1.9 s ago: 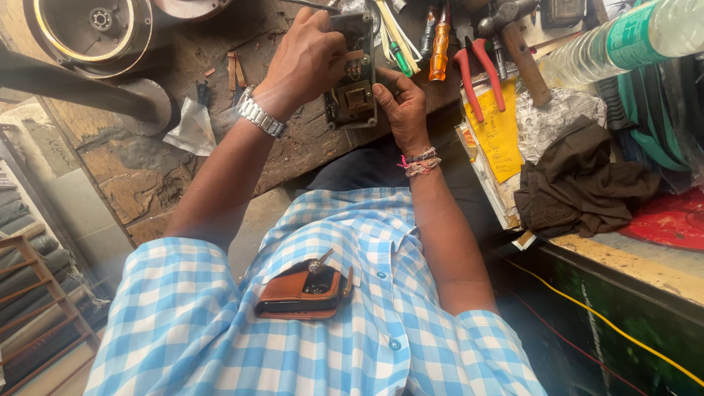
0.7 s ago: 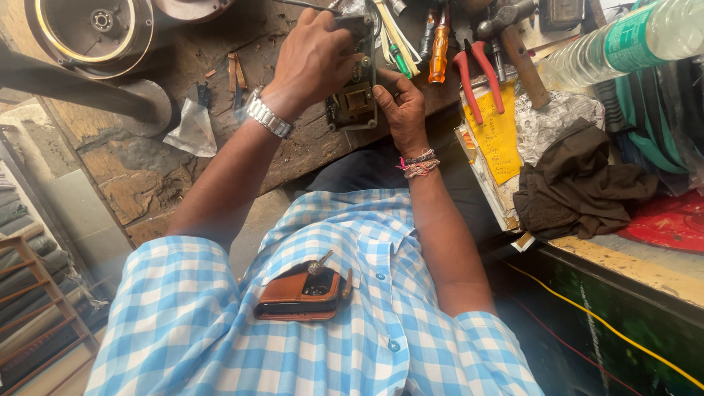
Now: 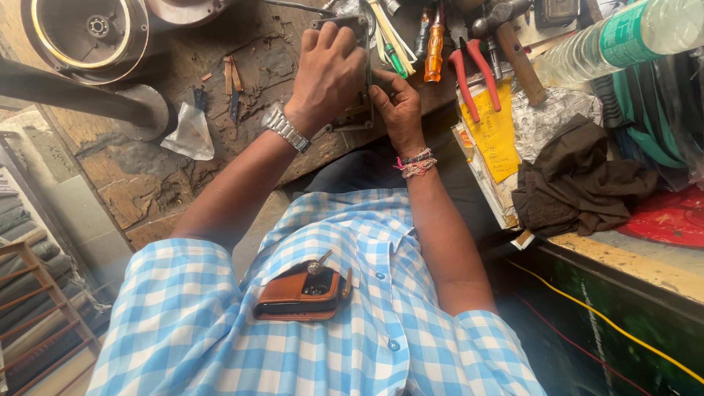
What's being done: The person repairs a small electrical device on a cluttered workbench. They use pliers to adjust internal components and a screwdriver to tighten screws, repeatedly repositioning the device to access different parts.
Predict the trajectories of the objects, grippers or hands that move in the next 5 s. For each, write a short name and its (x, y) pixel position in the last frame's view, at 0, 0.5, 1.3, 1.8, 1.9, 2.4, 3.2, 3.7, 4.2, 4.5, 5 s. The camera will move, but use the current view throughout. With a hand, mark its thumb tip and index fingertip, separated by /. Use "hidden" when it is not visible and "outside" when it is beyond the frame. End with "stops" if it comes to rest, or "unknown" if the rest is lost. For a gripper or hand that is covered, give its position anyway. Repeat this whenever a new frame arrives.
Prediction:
black open electrical device: (352, 99) (353, 100) (346, 76) stops
left hand: (358, 57)/(351, 64) (358, 60)/(351, 66) (344, 58)/(344, 57) (348, 58)/(340, 51) (350, 58)/(342, 52) (346, 58)/(342, 53) (343, 57)/(340, 52) (347, 58)/(343, 53) (343, 58)/(342, 53) (341, 59)/(344, 53) (347, 59)/(344, 51)
right hand: (370, 90)/(369, 72) (369, 89)/(369, 73) (370, 89)/(369, 71) (358, 66)/(363, 54) (360, 67)/(363, 54) (363, 71)/(361, 56) (362, 69)/(363, 54) (363, 72)/(362, 55) stops

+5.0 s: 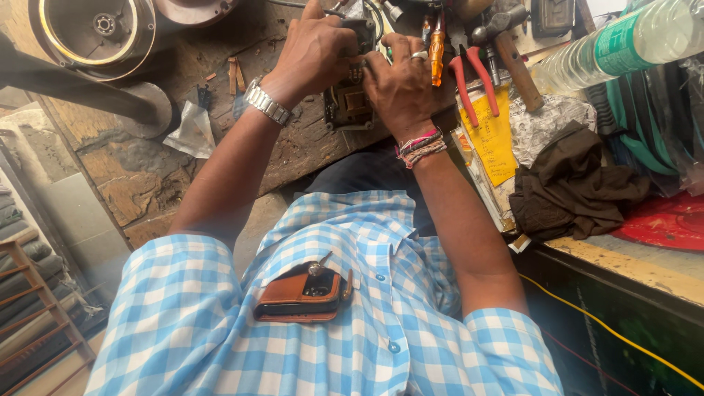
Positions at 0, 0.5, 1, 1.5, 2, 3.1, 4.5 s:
black open electrical device: (349, 76) (352, 74) (348, 75) (346, 74) (352, 71) (348, 74) (339, 27)
left hand: (352, 60)/(349, 53) (343, 43)/(346, 36) (332, 74)/(319, 36) (330, 75)/(315, 37) (329, 58)/(334, 60) (329, 95)/(320, 81) (311, 10)/(319, 21)
right hand: (367, 71)/(372, 60) (367, 99)/(385, 71) (365, 108)/(376, 81) (368, 105)/(377, 82) (468, 88)/(479, 74) (449, 97)/(462, 74) (448, 98)/(461, 76)

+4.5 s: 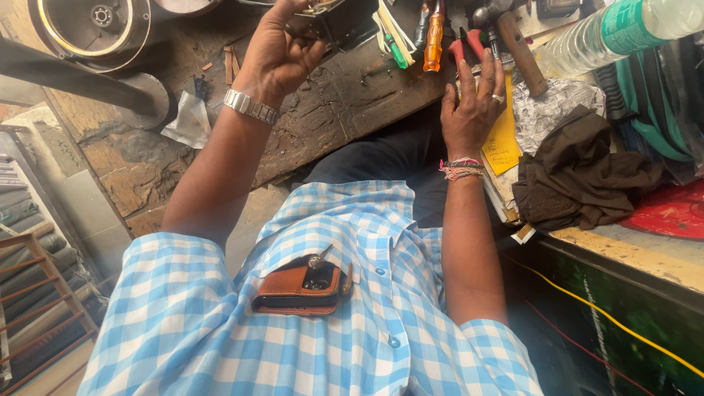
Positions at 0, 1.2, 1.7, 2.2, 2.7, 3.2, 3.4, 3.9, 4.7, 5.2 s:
black open electrical device: (332, 15) (336, 58) (349, 34) (349, 35) (351, 40) (349, 40) (348, 42) (321, 46) (306, 50) (306, 53)
red-handled pliers: (468, 46) (482, 91) (357, 140) (345, 134) (341, 134) (338, 135) (338, 136) (330, 137) (331, 131) (332, 131)
left hand: outside/(312, 10) (324, 24)/(324, 21) outside outside outside/(313, 2) outside outside/(313, 0) (291, 33)/(276, 29) (347, 170)/(307, 139) (354, 167)/(320, 143)
right hand: (448, 86)/(460, 62) (485, 130)/(464, 116) (369, 174)/(343, 145) (362, 169)/(343, 143) (356, 164)/(326, 130) (349, 165)/(322, 132) (347, 165)/(322, 133) (332, 165)/(317, 143) (322, 155)/(324, 169) (321, 156)/(321, 167)

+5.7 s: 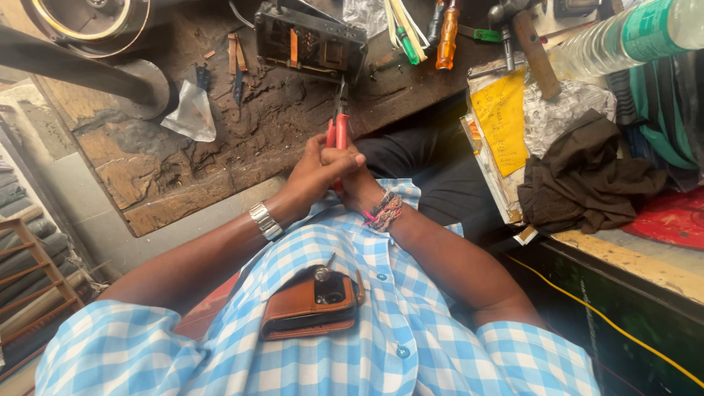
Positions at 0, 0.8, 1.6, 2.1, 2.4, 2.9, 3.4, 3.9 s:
black open electrical device: (310, 43) (303, 46) (324, 61) (333, 62) (338, 63) (311, 66) (335, 56) (339, 59)
red-handled pliers: (340, 125) (507, 108) (498, 117) (487, 104) (466, 120) (378, 148) (311, 138) (326, 132)
left hand: (356, 159)/(327, 137) (304, 73)/(298, 66) (282, 38)/outside (300, 21)/outside (297, 33)/(296, 5) (277, 23)/(282, 5) (304, 16)/(306, 2) (327, 47)/(331, 41)
right hand: (326, 152)/(322, 140) (493, 146)/(512, 104) (372, 77)/(373, 65) (487, 133)/(500, 108) (461, 143)/(474, 123) (379, 170)/(383, 147) (338, 158)/(327, 144) (364, 88)/(367, 71)

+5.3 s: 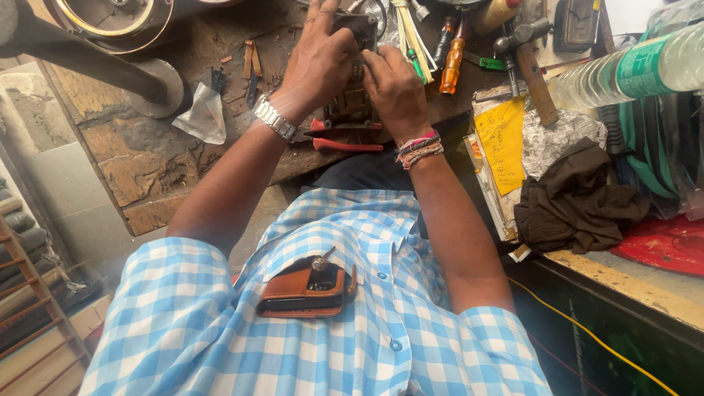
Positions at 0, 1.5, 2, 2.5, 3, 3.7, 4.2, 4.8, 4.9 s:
black open electrical device: (353, 75) (381, 71) (370, 66) (360, 72) (339, 73) (342, 76) (339, 74) (342, 55) (347, 54)
left hand: (352, 52)/(350, 47) (381, 43)/(387, 24) (373, 82)/(353, 31) (345, 87)/(326, 33) (327, 76)/(320, 41) (328, 79)/(325, 52) (330, 76)/(330, 54) (322, 30)/(318, 32) (323, 26)/(332, 33)
right hand: (365, 66)/(366, 48) (400, 57)/(392, 42) (384, 54)/(383, 45) (369, 58)/(369, 49) (415, 74)/(416, 62) (349, 160)/(357, 142) (347, 160)/(357, 150) (348, 166)/(354, 154) (347, 177)/(357, 161)

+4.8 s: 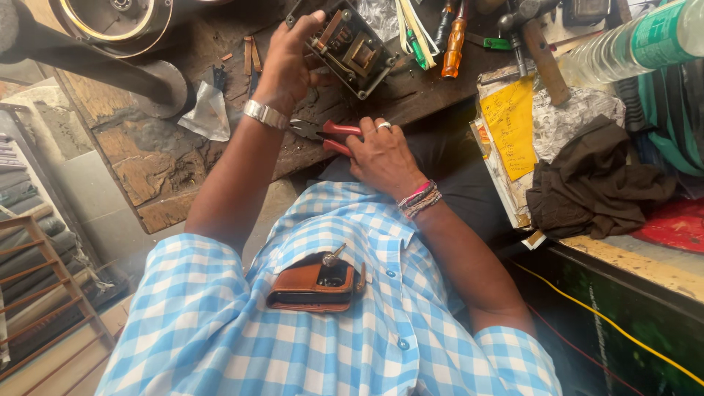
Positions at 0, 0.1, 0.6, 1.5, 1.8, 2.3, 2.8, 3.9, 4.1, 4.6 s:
black open electrical device: (343, 46) (347, 45) (346, 36) (344, 41) (344, 40) (344, 44) (357, 61) stops
red-handled pliers: (334, 136) (339, 140) (399, 130) (407, 101) (405, 105) (387, 152) (334, 123) (338, 129) stops
left hand: (320, 22)/(317, 24) (321, 17)/(332, 24) (329, 47)/(318, 25) (326, 49)/(316, 33) (321, 52)/(307, 28) (316, 40)/(312, 26) (334, 20)/(338, 18) (351, 43)/(355, 39) (349, 44)/(355, 41) (351, 43)/(342, 41)
right hand: (354, 159)/(359, 146) (354, 170)/(363, 153) (390, 175)/(408, 122) (402, 146)/(416, 99) (402, 145)/(410, 96) (403, 185)/(385, 148) (364, 147)/(351, 138) (381, 59)/(378, 45) (381, 61)/(379, 46) (381, 63)/(378, 55)

